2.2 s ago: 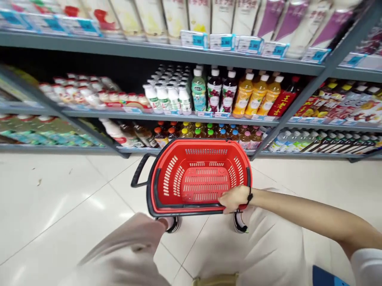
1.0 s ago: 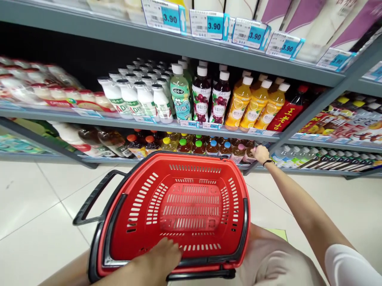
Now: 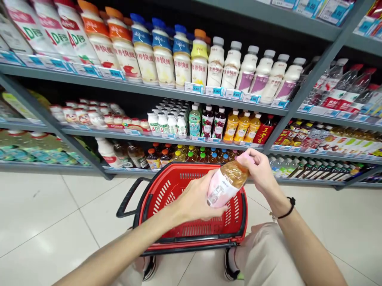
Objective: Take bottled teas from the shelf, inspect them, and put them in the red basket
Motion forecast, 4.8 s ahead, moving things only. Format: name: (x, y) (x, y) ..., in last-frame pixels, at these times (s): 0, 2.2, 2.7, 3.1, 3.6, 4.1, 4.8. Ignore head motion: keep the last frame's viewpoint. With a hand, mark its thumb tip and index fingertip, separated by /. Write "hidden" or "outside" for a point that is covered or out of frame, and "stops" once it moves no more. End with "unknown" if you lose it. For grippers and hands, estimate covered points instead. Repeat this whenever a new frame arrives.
pink-capped tea bottle: (228, 182) (201, 195) (192, 186) (186, 185) (186, 186) (184, 185) (189, 186)
left hand: (224, 208)/(221, 172) (207, 214)/(198, 180) (181, 167)/(181, 171) (171, 163)/(181, 165) (167, 163)/(176, 167) (160, 162)/(175, 162) (164, 160)/(178, 160)

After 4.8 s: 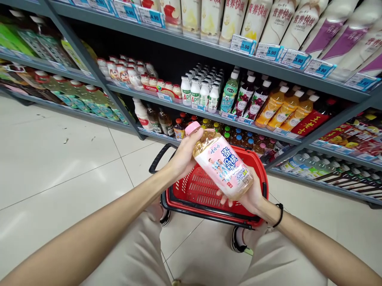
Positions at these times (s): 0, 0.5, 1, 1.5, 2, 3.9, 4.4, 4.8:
pink-capped tea bottle: (221, 162) (223, 162) (227, 167) (234, 167) (226, 163) (227, 173) stops
pink-capped tea bottle: hidden hidden hidden hidden hidden (294, 152) (273, 150) (264, 150)
left hand: (206, 128)/(216, 132) (224, 159)/(219, 138) (228, 185)/(230, 142) (230, 193)/(236, 142) (232, 184)/(229, 136) unknown
right hand: (242, 163)/(217, 176) (240, 164)/(221, 179) (244, 166)/(222, 178) (263, 160)/(247, 153) (246, 157)/(228, 164) (241, 190)/(254, 190) (268, 146)/(268, 147) (257, 145)/(259, 144)

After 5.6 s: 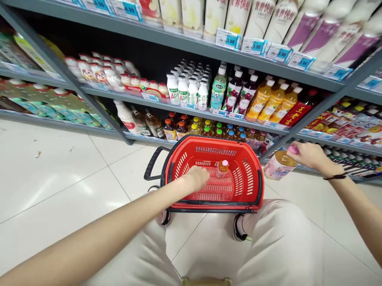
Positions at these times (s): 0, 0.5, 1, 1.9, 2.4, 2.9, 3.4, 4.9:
pink-capped tea bottle: (281, 164) (248, 176) (227, 163) (218, 164) (220, 165) (221, 164) stops
left hand: (202, 181)/(204, 180) (233, 198)/(240, 159) (231, 172)/(221, 149) (217, 175)/(215, 154) (220, 173)/(216, 152) (221, 174)/(217, 153) (222, 174)/(218, 153) (223, 178)/(218, 156)
right hand: (287, 150)/(292, 149) (260, 167)/(259, 164) (238, 153)/(214, 160) (229, 168)/(225, 173) (231, 166)/(221, 170) (233, 166)/(219, 169) (233, 167)/(220, 170) (235, 170)/(221, 171)

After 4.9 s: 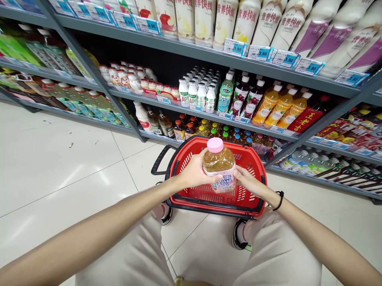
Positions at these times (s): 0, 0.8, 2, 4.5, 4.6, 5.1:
pink-capped tea bottle: (220, 166) (219, 166) (219, 166) (235, 152) (232, 152) (225, 155)
left hand: (221, 178)/(218, 157) (221, 177)/(219, 156) (222, 177)/(218, 154) (234, 159)/(224, 138) (232, 156)/(224, 140) (231, 163)/(223, 152)

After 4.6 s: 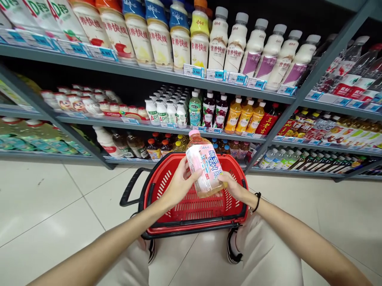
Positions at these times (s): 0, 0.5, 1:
pink-capped tea bottle: (204, 164) (198, 168) (203, 178)
left hand: (202, 169)/(196, 154) (203, 177)/(196, 166) (203, 199)/(200, 169)
right hand: (216, 175)/(212, 182) (205, 197)/(210, 170) (202, 202)/(206, 175)

